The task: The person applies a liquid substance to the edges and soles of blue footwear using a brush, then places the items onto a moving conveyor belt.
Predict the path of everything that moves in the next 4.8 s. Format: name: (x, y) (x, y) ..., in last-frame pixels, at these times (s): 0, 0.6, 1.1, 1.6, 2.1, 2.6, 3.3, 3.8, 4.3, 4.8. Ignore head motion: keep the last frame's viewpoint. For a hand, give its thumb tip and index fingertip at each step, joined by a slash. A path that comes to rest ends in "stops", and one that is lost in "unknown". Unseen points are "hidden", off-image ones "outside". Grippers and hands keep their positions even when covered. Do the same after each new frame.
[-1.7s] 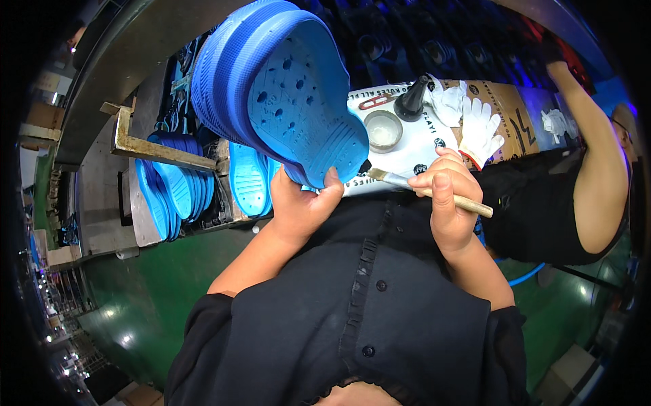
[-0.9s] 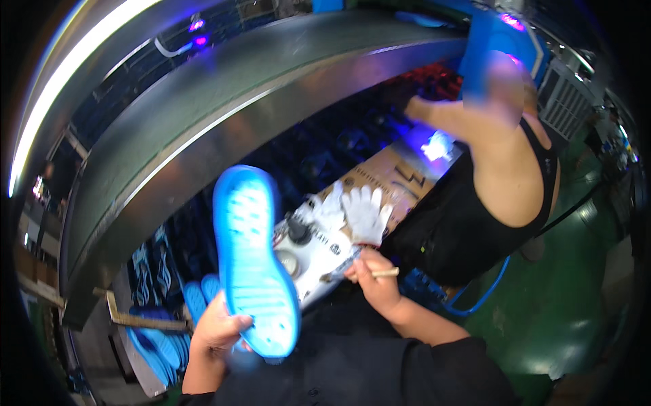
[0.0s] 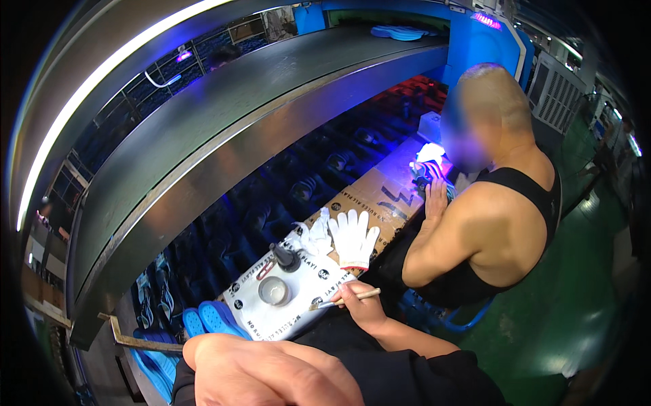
wooden-handled brush: (346, 299) (331, 306) (314, 294) (307, 302) (272, 343) (270, 344) (267, 346) (275, 342) (338, 310) (379, 291)
blue shoe sole: (219, 320) (219, 320) (219, 320) (190, 332) (173, 325) (172, 325) (170, 345) (171, 329) (212, 313) (393, 37)
left hand: outside outside (231, 360)/(223, 356) (225, 345)/(229, 339) (238, 338)/(225, 325) (237, 341)/(222, 330) (236, 340)/(221, 333) (235, 338)/(219, 330) (226, 355)/(233, 322) (350, 76)/(357, 84)
right hand: (341, 287)/(336, 299) (328, 292)/(322, 304) (311, 278)/(308, 293) (303, 285)/(301, 301) (261, 340)/(268, 342) (261, 343)/(268, 345) (257, 346)/(265, 345) (264, 335)/(272, 339) (327, 297)/(324, 310) (380, 276)/(372, 290)

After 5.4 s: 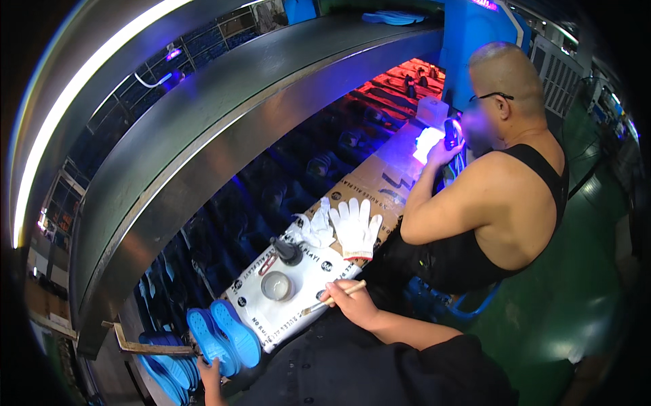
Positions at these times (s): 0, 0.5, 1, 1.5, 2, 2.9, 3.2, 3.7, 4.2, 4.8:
wooden-handled brush: (334, 297) (305, 280) (285, 279) (295, 271) (277, 328) (273, 335) (269, 332) (277, 328) (321, 301) (347, 286)
blue shoe sole: (212, 341) (215, 338) (228, 342) (198, 321) (198, 299) (191, 306) (192, 310) (206, 305) (230, 318) (248, 303)
left hand: (213, 359)/(200, 354) (221, 360)/(226, 352) (238, 364)/(243, 359) (232, 342)/(228, 334) (243, 334)/(233, 325) (240, 336)/(231, 330) (239, 337)/(230, 332) (243, 337)/(226, 329) (240, 337)/(244, 327) (247, 344)/(258, 318)
right hand: (330, 284)/(325, 298) (297, 274)/(299, 281) (277, 278)/(284, 278) (289, 258)/(290, 269) (267, 321)/(272, 326) (261, 335)/(271, 334) (257, 330)/(268, 330) (264, 320)/(274, 326) (326, 277)/(317, 296) (351, 266)/(341, 283)

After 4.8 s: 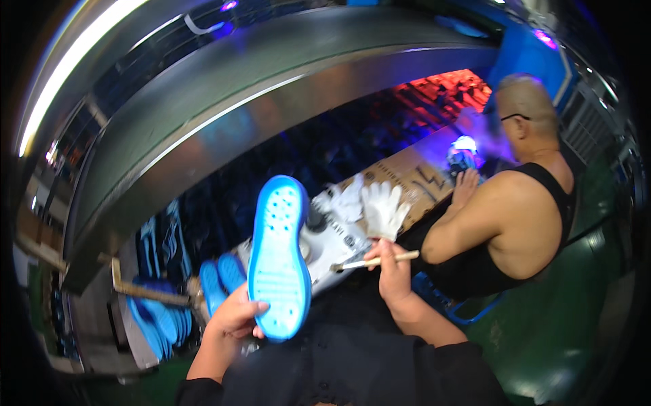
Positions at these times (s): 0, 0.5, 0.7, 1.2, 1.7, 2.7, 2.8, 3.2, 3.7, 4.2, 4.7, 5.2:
wooden-handled brush: (375, 261) (405, 260) (401, 260) (359, 264) (359, 269) (304, 299) (300, 302) (298, 307) (303, 308) (310, 304) (377, 270) (409, 261)
blue shoe sole: (279, 258) (452, 26) (452, 26) (452, 26) hidden hidden hidden hidden hidden hidden hidden hidden
blue shoe sole: (232, 274) (232, 274) (232, 274) (232, 274) (206, 280) (212, 265) (212, 264) (210, 265) (200, 271) (212, 290) (287, 250) (496, 40)
left hand: (268, 301)/(281, 277) (434, 63)/(435, 67) (339, 184)/(341, 173) (243, 324)/(251, 327) (230, 313)/(230, 305) (255, 299)/(240, 286) (255, 300)/(241, 287) (255, 301)/(240, 289) (253, 298)/(245, 290) (255, 297)/(244, 283) (268, 302)/(275, 259) (407, 68)/(405, 63)
right hand: (385, 242)/(370, 257) (415, 244)/(401, 259) (406, 245)/(394, 259) (361, 250)/(352, 264) (365, 246)/(356, 262) (293, 292)/(300, 298) (289, 295)/(298, 299) (286, 306)/(295, 305) (291, 303)/(298, 307) (298, 295)/(305, 301) (375, 257)/(371, 268) (413, 247)/(403, 258)

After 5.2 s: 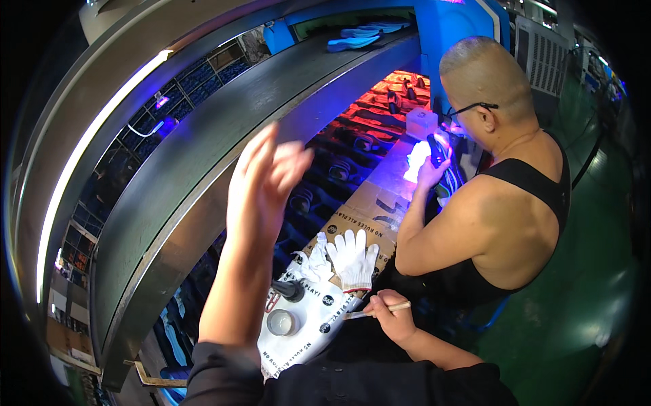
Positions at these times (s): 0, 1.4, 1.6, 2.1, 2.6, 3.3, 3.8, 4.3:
wooden-handled brush: (374, 312) (286, 356) (274, 370) (273, 373) (274, 372) (273, 372) (321, 346) (378, 316)
blue shoe sole: hidden (205, 356) (199, 351) (199, 352) (195, 356) (195, 363) (178, 353) (302, 56)
left hand: (260, 152)/(269, 137) (248, 374)/(239, 365) (248, 370)/(238, 362) (249, 373)/(241, 367) (249, 371)/(240, 368) (248, 372)/(233, 365) (226, 377)/(210, 359) (271, 98)/(288, 101)
right hand: (373, 297)/(369, 310) (276, 345)/(283, 354) (263, 365)/(273, 370) (263, 369)/(273, 370) (263, 370)/(272, 370) (264, 369)/(274, 370) (316, 333)/(316, 344) (377, 302)/(374, 314)

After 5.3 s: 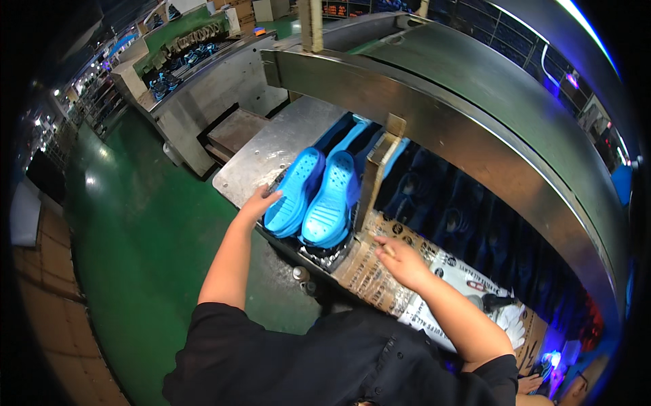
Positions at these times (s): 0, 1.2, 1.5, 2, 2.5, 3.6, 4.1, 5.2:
wooden-handled brush: (382, 247) hidden hidden hidden hidden hidden (490, 324) (482, 319)
stack of blue soles: (293, 193) (285, 233) (290, 224) (288, 217) (288, 244) (374, 252) (402, 267) (402, 267)
stack of blue soles: (333, 205) (329, 231) (325, 224) (324, 222) (323, 242) (406, 268) (443, 272) (443, 272)
blue shoe sole: (330, 198) (328, 225) (325, 218) (325, 217) (324, 237) (407, 254) (414, 257) (417, 277)
left hand: (280, 194)/(269, 187) (290, 239)/(294, 234) (286, 226)/(289, 224) (283, 217)/(286, 216) (287, 249)/(288, 241) (369, 243)/(356, 226) (385, 258)/(384, 240) (387, 292)/(387, 288)
right hand: (377, 255)/(377, 239) (340, 252)/(364, 235) (330, 249)/(347, 236) (328, 256)/(354, 235) (330, 256)/(342, 241) (417, 264)/(423, 268) (514, 333)/(500, 319) (482, 315)/(480, 316)

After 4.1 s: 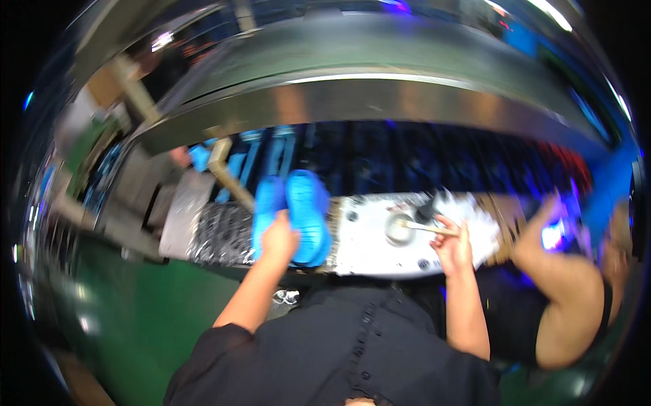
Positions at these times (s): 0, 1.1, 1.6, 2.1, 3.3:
wooden-handled brush: (429, 227) (415, 228) (435, 228) (413, 262) (404, 263)
blue shoe sole: (306, 215) (302, 231) (305, 216) (327, 195) (332, 190)
left hand: (291, 231)/(283, 218) (296, 254)/(301, 253) (320, 247)/(319, 239) (354, 244)/(350, 236) (349, 250)/(344, 234)
right hand: (462, 220)/(437, 217) (410, 224)/(412, 227) (439, 219)/(430, 224) (411, 256)/(409, 259) (395, 259)/(398, 261)

